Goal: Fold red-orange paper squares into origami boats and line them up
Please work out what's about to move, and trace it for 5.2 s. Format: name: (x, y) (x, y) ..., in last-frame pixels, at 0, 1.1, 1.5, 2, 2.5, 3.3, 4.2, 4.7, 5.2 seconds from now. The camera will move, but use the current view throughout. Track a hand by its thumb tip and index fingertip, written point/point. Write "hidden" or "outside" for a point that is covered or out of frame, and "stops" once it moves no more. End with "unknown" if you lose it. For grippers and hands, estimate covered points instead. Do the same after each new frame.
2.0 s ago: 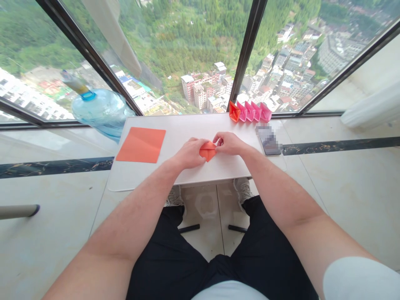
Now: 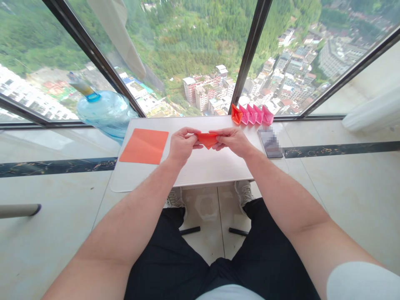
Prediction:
left hand: (200, 136)/(199, 134) (208, 140)/(202, 136) (209, 139)/(204, 140) (209, 139)/(205, 141) (208, 142)/(207, 143) (209, 141)/(208, 143) (204, 132)/(205, 137) (213, 139)/(212, 130) (214, 141)/(213, 132)
right hand: (213, 139)/(209, 134) (208, 139)/(210, 139) (210, 139)/(211, 140) (209, 139)/(211, 141) (209, 141)/(213, 143) (211, 138)/(212, 137) (212, 134)/(213, 131) (212, 136)/(210, 133) (207, 138)/(206, 136)

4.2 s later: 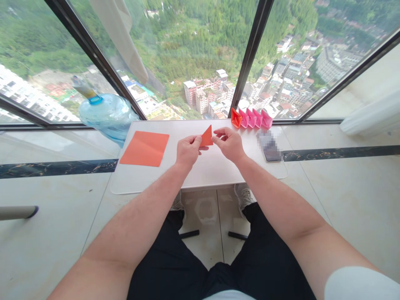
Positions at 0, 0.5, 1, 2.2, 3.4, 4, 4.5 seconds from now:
folded red-orange origami paper: (207, 137) (210, 140) (209, 141) (211, 146) (210, 141) (211, 138) (203, 143)
left hand: (205, 136)/(206, 140) (214, 142)/(212, 134) (215, 145)/(214, 136) (210, 144)/(208, 148) (209, 141)/(208, 133) (210, 137)/(208, 129) (200, 132)/(206, 132)

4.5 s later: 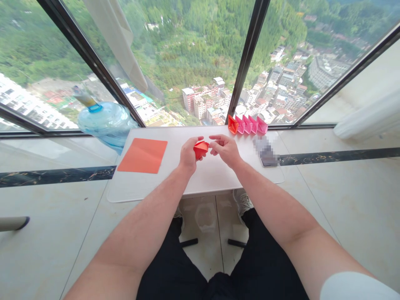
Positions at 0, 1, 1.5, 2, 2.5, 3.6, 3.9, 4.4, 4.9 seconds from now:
left hand: (198, 138)/(203, 138) (196, 133)/(202, 149) (202, 141)/(203, 151) (199, 138)/(200, 146) (211, 145)/(208, 146) (214, 155)/(210, 154) (218, 152)/(213, 153) (218, 156)/(215, 155) (216, 155)/(213, 155)
right hand: (210, 144)/(209, 140) (207, 155)/(207, 154) (206, 157)/(209, 156) (204, 148)/(207, 145) (208, 150)/(210, 143) (207, 150)/(210, 148) (209, 149)/(211, 147) (208, 148)/(209, 147) (208, 146)/(207, 147)

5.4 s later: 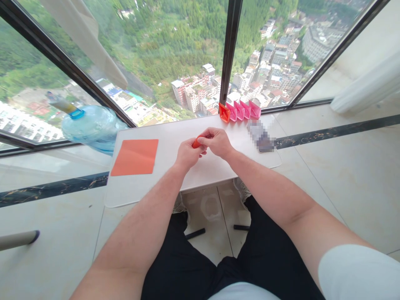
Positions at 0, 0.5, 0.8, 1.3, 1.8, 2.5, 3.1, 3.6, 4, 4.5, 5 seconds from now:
left hand: (206, 146)/(205, 147) (208, 149)/(206, 150) (209, 147)/(203, 146) (209, 145)/(206, 146) (206, 148)/(205, 148) (198, 137)/(196, 141) (194, 137)/(193, 141) (198, 139)/(193, 133) (198, 140)/(198, 142) (198, 140)/(197, 141) (190, 134)/(189, 134)
right hand: (198, 140)/(200, 141) (200, 141)/(200, 142) (202, 134)/(204, 137) (202, 133)/(207, 137) (204, 134)/(209, 139) (202, 137)/(210, 142) (203, 137)/(209, 142) (203, 138)/(207, 140) (201, 140)/(202, 141) (201, 139)/(203, 141) (202, 136)/(203, 139)

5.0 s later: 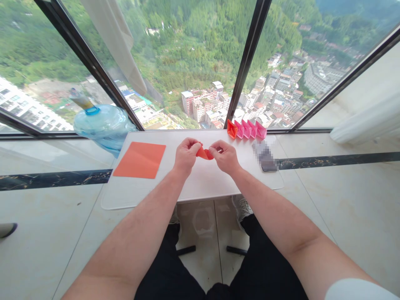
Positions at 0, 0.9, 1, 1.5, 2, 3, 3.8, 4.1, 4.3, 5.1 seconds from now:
left hand: (200, 145)/(199, 145) (208, 151)/(206, 153) (207, 151)/(205, 153) (202, 145)/(201, 147) (208, 150)/(206, 151) (205, 154)/(204, 150) (205, 156)/(207, 155) (205, 157)/(208, 156) (206, 156)/(207, 156) (204, 153)/(203, 159)
right hand: (211, 149)/(211, 152) (209, 151)/(211, 153) (209, 152)/(211, 153) (211, 156)/(213, 156) (209, 160)/(206, 152) (207, 156)/(210, 156) (208, 153)/(205, 154) stops

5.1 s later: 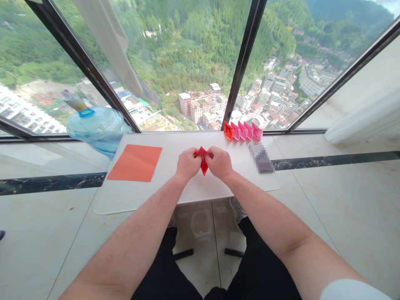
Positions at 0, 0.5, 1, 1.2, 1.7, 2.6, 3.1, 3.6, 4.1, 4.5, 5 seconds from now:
folded red-orange origami paper: (203, 160) (203, 160) (203, 158) (204, 158) (202, 155) (203, 157) (200, 154) stops
left hand: (200, 156)/(199, 161) (203, 160)/(204, 160) (201, 163)/(202, 161) (200, 163)/(201, 161) (198, 162)/(200, 160) (201, 161)/(204, 161) (198, 158)/(199, 161) (201, 147)/(200, 149) (203, 146)/(201, 147) (207, 155)/(205, 151) (199, 155)/(200, 148)
right hand: (206, 154)/(208, 159) (207, 154)/(206, 157) (206, 161)/(207, 159) (207, 160)/(209, 160) (206, 160)/(205, 158) (208, 157)/(208, 162) (203, 161)/(200, 161) (207, 157)/(204, 152) (214, 153)/(209, 149) (214, 154)/(210, 151) (214, 155)/(206, 144)

